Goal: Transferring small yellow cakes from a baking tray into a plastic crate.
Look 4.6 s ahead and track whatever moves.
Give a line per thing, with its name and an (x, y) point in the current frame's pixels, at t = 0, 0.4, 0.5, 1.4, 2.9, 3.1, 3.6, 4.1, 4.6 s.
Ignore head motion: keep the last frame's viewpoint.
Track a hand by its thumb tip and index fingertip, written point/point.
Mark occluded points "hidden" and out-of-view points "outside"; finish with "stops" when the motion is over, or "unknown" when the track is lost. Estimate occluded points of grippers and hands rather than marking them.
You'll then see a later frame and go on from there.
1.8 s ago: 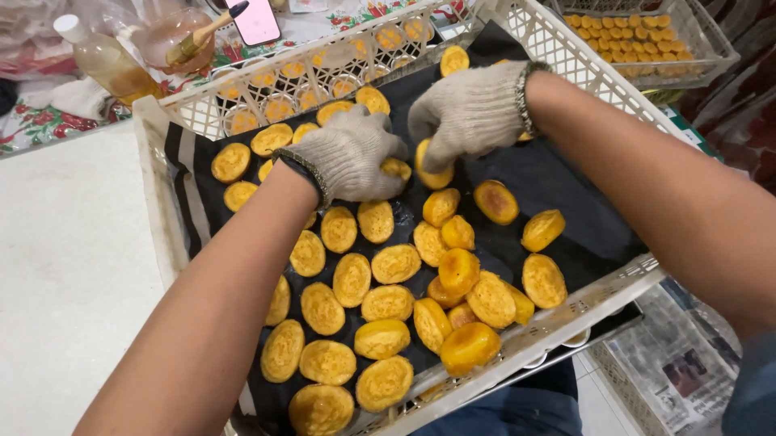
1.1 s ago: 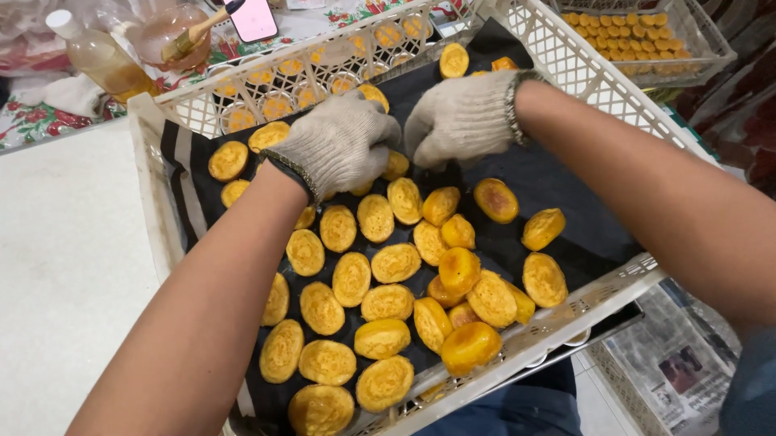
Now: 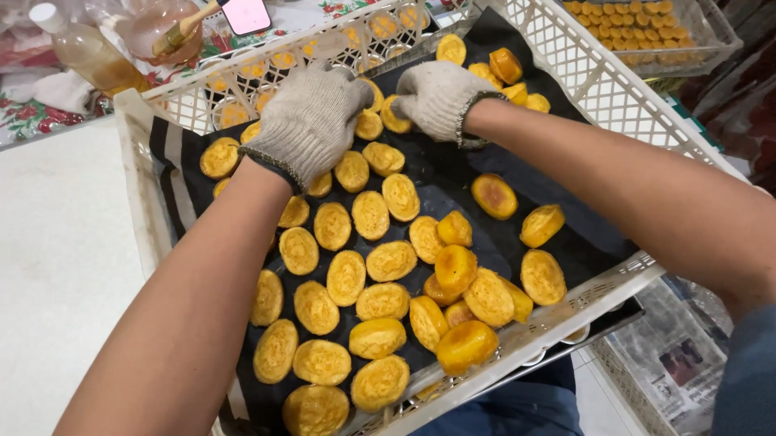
oval yellow cake: (446, 126) (446, 126) (446, 126) (443, 130) (423, 147) stops
oval yellow cake: hidden (483, 138) (483, 138) (483, 138) (460, 170) (439, 189) stops
oval yellow cake: (493, 195) (493, 195) (493, 195) (493, 195) (493, 195) (493, 195) (487, 194) (485, 163) hidden
left hand: (354, 111)/(359, 106) (374, 124)/(378, 109) (371, 124)/(377, 114) (360, 115)/(372, 106) (353, 112)/(362, 102) (351, 112)/(360, 101) (344, 117)/(360, 106) (348, 116)/(358, 108) (354, 115)/(360, 106)
right hand: (394, 104)/(408, 106) (405, 107)/(427, 116) (408, 97)/(423, 100) (445, 126)/(436, 125) (436, 155)/(477, 135) (439, 207)/(481, 180) (496, 213)/(494, 181) (508, 177)/(510, 164) (477, 233)/(455, 220)

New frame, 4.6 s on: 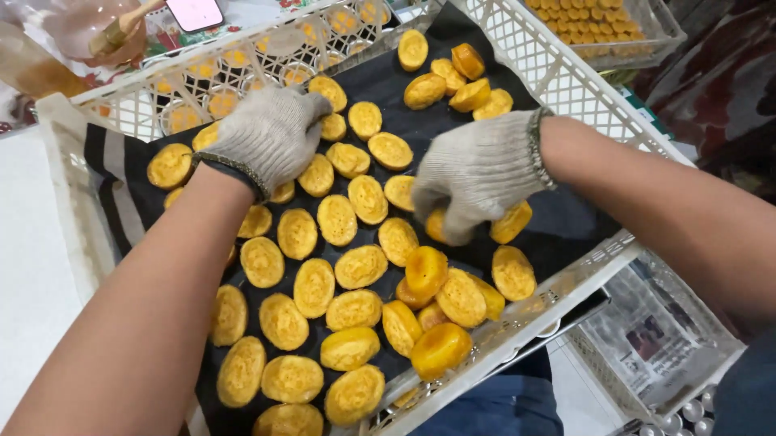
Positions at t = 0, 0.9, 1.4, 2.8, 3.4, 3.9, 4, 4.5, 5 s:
oval yellow cake: (426, 270) (426, 270) (425, 278) (479, 197) stops
oval yellow cake: (512, 222) (512, 222) hidden (518, 229) (552, 168) stops
oval yellow cake: (461, 298) (461, 298) (461, 298) (461, 298) (461, 298) (452, 303) (459, 299) (552, 195) (551, 197)
oval yellow cake: (401, 328) (401, 328) (401, 328) (401, 328) (401, 328) (401, 328) (401, 328) (413, 336) (411, 347)
left hand: (317, 118)/(324, 108) (318, 120)/(326, 108) (317, 119)/(326, 108) (432, 291)/(439, 278) (430, 276)/(440, 275) (432, 284)/(412, 278) (443, 278)/(411, 275) (390, 312)/(401, 312) (404, 307)/(404, 317)
right hand: (450, 238)/(427, 224) (448, 241)/(486, 211) (432, 302)/(404, 285) (536, 239)/(536, 217) (494, 304)/(490, 290) (473, 322)/(485, 290) (475, 319)/(487, 291) (535, 221)/(539, 189) (526, 275)/(514, 251)

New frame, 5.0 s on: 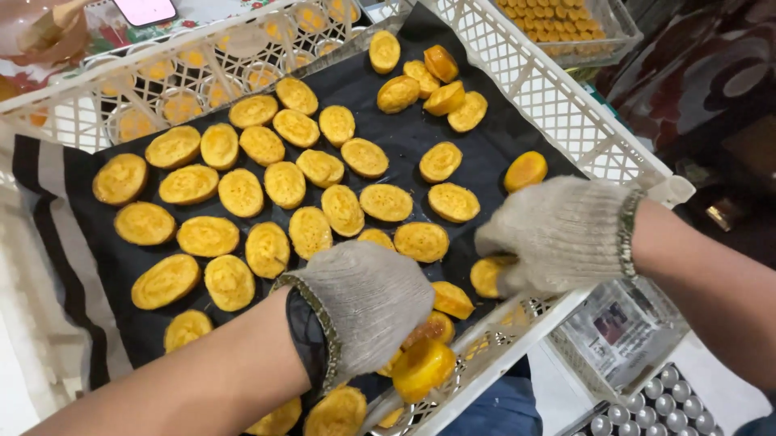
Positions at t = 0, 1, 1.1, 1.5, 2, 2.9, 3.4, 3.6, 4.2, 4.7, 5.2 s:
oval yellow cake: (490, 276) (437, 283) stops
oval yellow cake: (524, 206) (522, 210) (522, 210) (522, 210) (522, 210) (522, 210) (522, 210) (522, 210) (522, 210) (522, 210) (487, 271)
oval yellow cake: (423, 368) (423, 368) (423, 368) (375, 397) (373, 428) (379, 369) stops
oval yellow cake: (433, 329) (433, 329) (433, 329) hidden hidden (425, 334) (449, 327) (424, 331) (427, 342) (429, 332) (429, 332)
oval yellow cake: (390, 363) (426, 199) (422, 199) (422, 191) (432, 201) (413, 207) (411, 214) (411, 216) (403, 215) (398, 213) (400, 198)
left hand: (382, 322)/(382, 332) (414, 217)/(448, 183) (408, 210)/(443, 186) (410, 193)/(436, 169) (407, 186)/(431, 180) (405, 213)/(429, 179) (415, 222)/(429, 185) (416, 221)/(431, 184) (406, 220)/(419, 185) (407, 231)/(408, 191) (421, 217)/(399, 177)
right hand: (502, 284)/(489, 259) (444, 300)/(471, 278) (437, 285)/(464, 260) (397, 420)/(401, 374) outside/(406, 403) (450, 355)/(395, 330) (453, 362)/(460, 315) (444, 353)/(464, 320) (444, 365)/(398, 339) (411, 324)/(375, 316) (482, 298)/(483, 276)

